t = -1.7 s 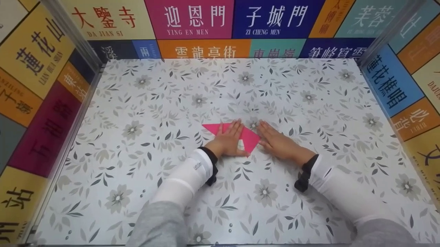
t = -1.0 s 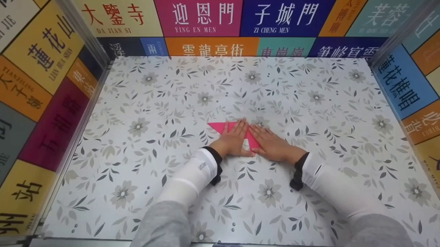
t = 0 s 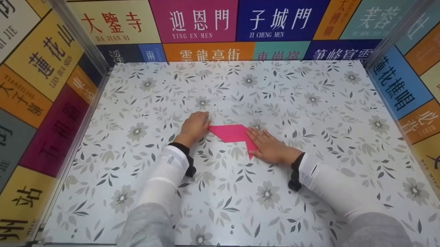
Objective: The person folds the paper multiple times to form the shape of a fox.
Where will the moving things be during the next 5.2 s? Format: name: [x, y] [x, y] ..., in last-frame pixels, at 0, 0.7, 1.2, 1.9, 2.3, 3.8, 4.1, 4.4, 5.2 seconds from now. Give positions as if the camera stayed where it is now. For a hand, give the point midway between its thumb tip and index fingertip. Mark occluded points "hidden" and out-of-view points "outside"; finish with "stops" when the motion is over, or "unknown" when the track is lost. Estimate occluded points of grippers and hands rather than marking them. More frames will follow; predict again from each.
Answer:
pink origami paper: [236, 134] [236, 134] [238, 134] [240, 135] [242, 135] [245, 140] stops
left hand: [214, 114] [218, 123] [224, 122] [234, 119] [237, 122] [250, 138] stops

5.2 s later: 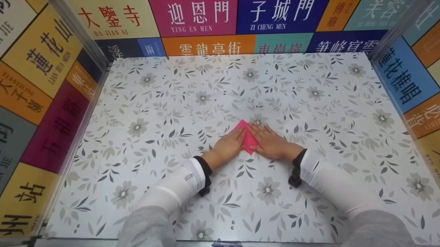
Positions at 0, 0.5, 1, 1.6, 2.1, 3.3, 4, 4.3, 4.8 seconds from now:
left hand: [249, 135] [249, 132] [249, 133] [249, 133] [250, 133] [250, 133] [248, 134] [247, 137] [244, 143]

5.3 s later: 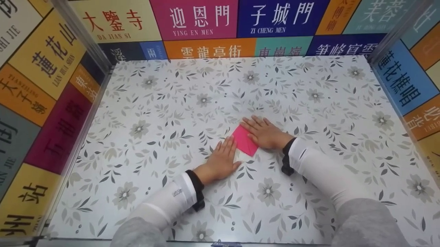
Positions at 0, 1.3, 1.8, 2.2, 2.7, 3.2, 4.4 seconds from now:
pink origami paper: [245, 139] [245, 139] [245, 139] [245, 138] [245, 138] [245, 132] [246, 102]
right hand: [248, 126] [249, 126] [250, 124] [250, 125] [252, 125] [253, 115] [256, 97]

